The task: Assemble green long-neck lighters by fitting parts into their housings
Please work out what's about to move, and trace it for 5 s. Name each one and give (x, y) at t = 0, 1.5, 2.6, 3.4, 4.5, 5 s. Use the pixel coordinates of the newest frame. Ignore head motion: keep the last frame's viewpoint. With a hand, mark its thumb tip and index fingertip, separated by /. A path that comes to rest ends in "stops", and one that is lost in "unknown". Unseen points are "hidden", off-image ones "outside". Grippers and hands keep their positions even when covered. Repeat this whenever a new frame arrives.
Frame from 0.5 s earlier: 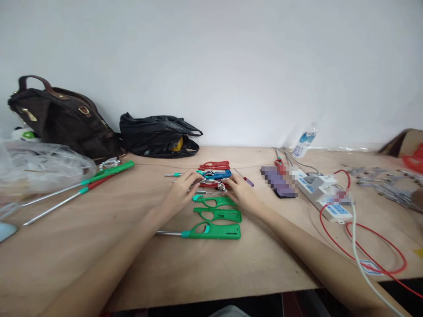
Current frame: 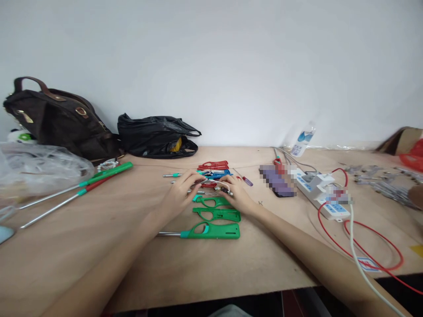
lighter mechanism with metal neck and wires: (213, 183) (209, 209) (210, 212) (212, 214) (213, 214) (208, 214)
left hand: (199, 183)/(206, 182) (191, 209)/(195, 211) (197, 217)/(199, 220) (202, 217)/(199, 221) (200, 214)/(196, 220) (199, 215)/(195, 221)
right hand: (221, 192)/(216, 188) (229, 211)/(228, 212) (227, 210)/(227, 213) (227, 210)/(226, 213) (233, 214)/(232, 216) (214, 218)/(214, 218)

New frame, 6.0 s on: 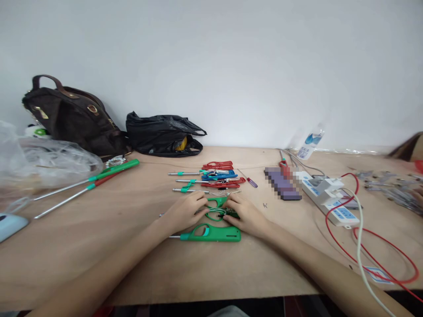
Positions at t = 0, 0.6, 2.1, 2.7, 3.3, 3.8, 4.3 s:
left hand: (208, 209)/(207, 211) (211, 208)/(213, 212) (213, 210)/(211, 213) (213, 211)/(210, 213) (214, 210)/(212, 211) (206, 200)/(210, 201) (198, 201)/(203, 202)

